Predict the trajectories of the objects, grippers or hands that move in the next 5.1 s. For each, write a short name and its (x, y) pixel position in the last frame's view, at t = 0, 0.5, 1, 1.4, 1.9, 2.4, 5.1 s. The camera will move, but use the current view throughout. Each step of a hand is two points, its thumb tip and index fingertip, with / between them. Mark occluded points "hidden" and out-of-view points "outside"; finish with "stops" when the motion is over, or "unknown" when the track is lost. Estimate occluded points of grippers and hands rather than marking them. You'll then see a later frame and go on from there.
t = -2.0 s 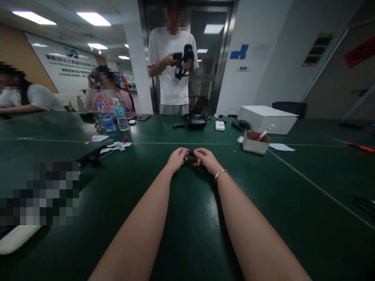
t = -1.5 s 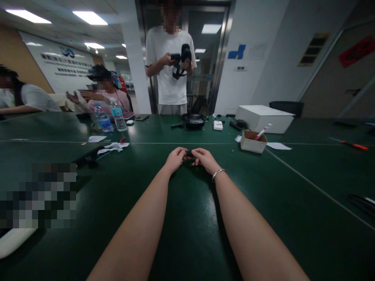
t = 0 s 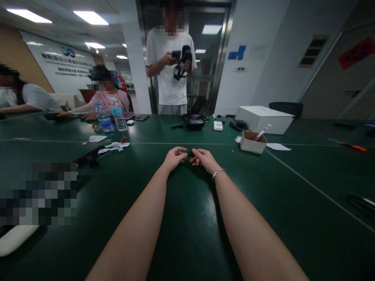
right hand: (191, 149)/(192, 155) (192, 150)/(190, 150) (191, 155)/(191, 146) (191, 154)/(192, 145) (193, 151)/(192, 149) (188, 155)/(190, 152) (189, 156)/(191, 154)

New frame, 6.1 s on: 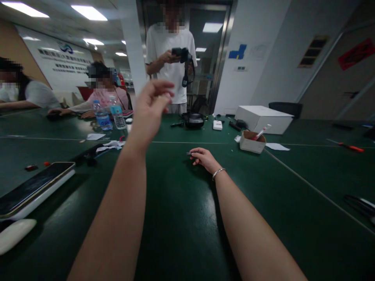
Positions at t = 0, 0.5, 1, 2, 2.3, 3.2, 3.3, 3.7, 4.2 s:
left hand: (169, 100)/(173, 92) (189, 153)/(191, 156) (188, 154)/(187, 153) (188, 151)/(185, 151) (188, 152)/(186, 152) (186, 147)/(184, 159) (186, 146)/(185, 159) (187, 154)/(185, 147) (189, 153)/(186, 153)

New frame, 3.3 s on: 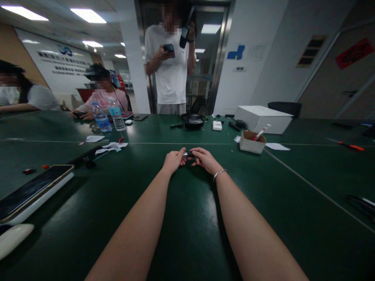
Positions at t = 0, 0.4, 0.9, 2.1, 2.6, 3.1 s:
left hand: (186, 148)/(185, 160) (187, 155)/(184, 148) (189, 155)/(186, 154) (188, 155)/(186, 154) (185, 150)/(185, 157) (187, 153)/(186, 156)

